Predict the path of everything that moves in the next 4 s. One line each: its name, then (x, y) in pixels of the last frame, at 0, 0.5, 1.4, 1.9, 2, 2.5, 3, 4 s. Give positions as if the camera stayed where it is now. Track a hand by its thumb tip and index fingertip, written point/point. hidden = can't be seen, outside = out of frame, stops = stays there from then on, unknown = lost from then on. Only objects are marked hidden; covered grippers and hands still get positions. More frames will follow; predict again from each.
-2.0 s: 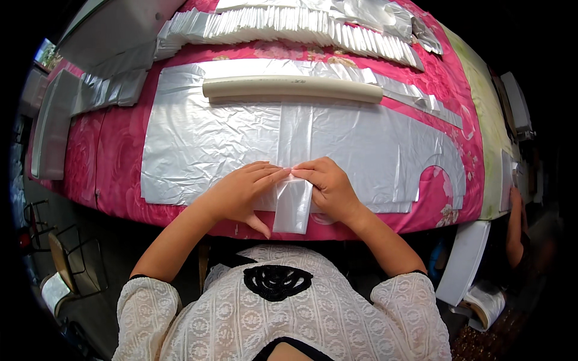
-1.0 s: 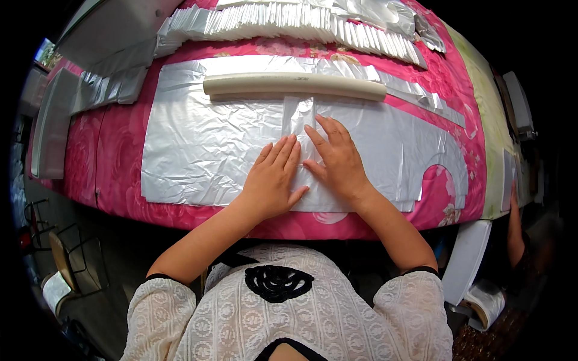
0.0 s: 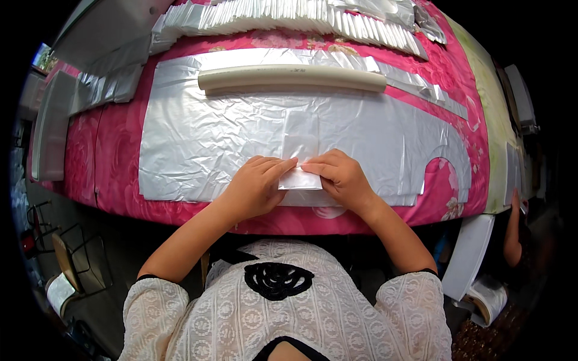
cream plastic pipe: (292, 76) (292, 76) (292, 76) (292, 76) (292, 76) (292, 76) (292, 76) (310, 135)
white plastic apron: (300, 152) (302, 137) (307, 138) (309, 139) (309, 140) (312, 141) (419, 56) hidden
left hand: (284, 191)/(295, 160) (287, 138)/(275, 117) (322, 173)/(302, 114) (226, 227)/(233, 228) (222, 233)/(229, 234) (229, 222)/(224, 199) (227, 223)/(217, 197) (321, 167)/(322, 126)
right hand: (316, 175)/(307, 165) (313, 137)/(317, 150) (317, 155)/(330, 143) (232, 210)/(232, 168) (218, 240)/(210, 203) (336, 141)/(336, 133) (420, 58)/(426, 57) (356, 165)/(359, 138)

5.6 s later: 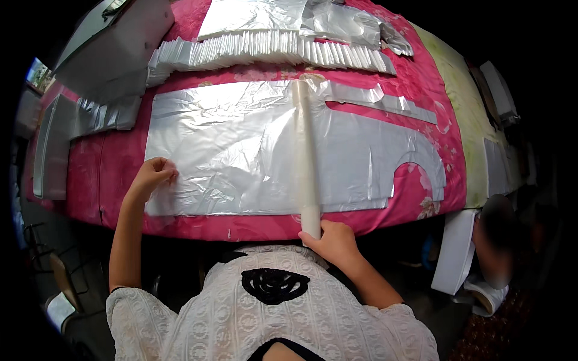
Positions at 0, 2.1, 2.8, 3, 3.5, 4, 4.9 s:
cream plastic pipe: (306, 158) (309, 162) (309, 162) (308, 164) (230, 167) (179, 157) (245, 104)
white plastic apron: (271, 149) (291, 117) (269, 145) (265, 146) (214, 148) (177, 143) (245, 99)
left hand: (172, 172)/(173, 168) (274, 139)/(261, 119) (156, 164)/(161, 159) (139, 176)/(137, 168) (169, 193)/(160, 176) (190, 231)/(166, 214) (239, 210)/(226, 194)
right hand: (301, 236)/(316, 234) (231, 187)/(225, 119) (424, 105)/(425, 98) (316, 205)/(307, 182) (214, 221)/(200, 205) (162, 192)/(153, 173) (218, 157)/(222, 137)

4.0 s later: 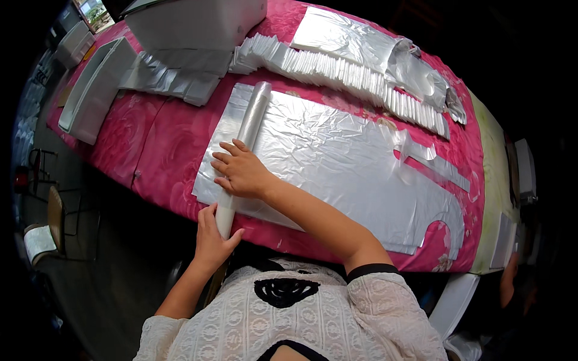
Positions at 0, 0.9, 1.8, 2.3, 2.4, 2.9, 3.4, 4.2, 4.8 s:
cream plastic pipe: (242, 152) (334, 129) (334, 156) (314, 185) (302, 203) (281, 230) (265, 246) (331, 195) (344, 190)
white plastic apron: (246, 137) (338, 126) (343, 143) (332, 168) (326, 180) (311, 209) (356, 188) (345, 181) (331, 202)
left hand: (233, 227)/(215, 203) (307, 226)/(291, 205) (263, 214)/(315, 251) (295, 217)/(292, 221) (286, 228)/(283, 233) (266, 254)/(263, 253) (241, 272)/(240, 266) (312, 247)/(329, 221) (311, 264)/(327, 232)
right hand: (217, 180)/(212, 157) (310, 173)/(309, 153) (314, 225)/(304, 209) (297, 224)/(297, 210) (314, 210)/(314, 195) (349, 173)/(349, 178) (406, 159)/(406, 161) (367, 151)/(368, 153) (356, 207)/(362, 185)

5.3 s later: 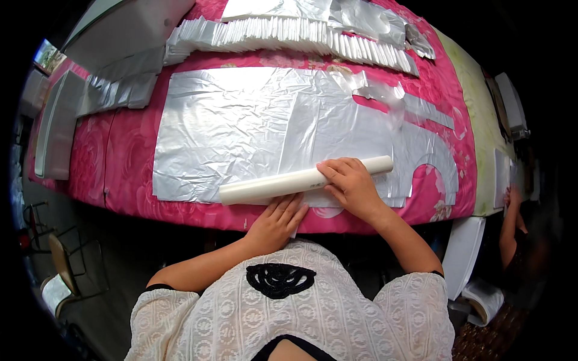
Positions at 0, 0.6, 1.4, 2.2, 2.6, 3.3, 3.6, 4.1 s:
cream plastic pipe: (307, 180) (306, 108) stops
white plastic apron: (297, 158) (292, 172) (298, 175) (300, 150) (300, 148) (297, 165) (296, 161) (301, 159)
left hand: (291, 231)/(303, 204) (273, 231)/(289, 213) (281, 198)/(290, 170) (294, 188)/(296, 156) (282, 179)/(295, 159) (283, 185)/(279, 155) (280, 163)/(266, 134) (313, 194)/(296, 145)
right hand: (329, 187)/(321, 165) (321, 138)/(311, 116) (308, 185)/(304, 177) (307, 176)/(302, 152) (320, 163)/(307, 146) (311, 175)/(310, 178) (307, 162)/(313, 175) (306, 172)/(314, 176)

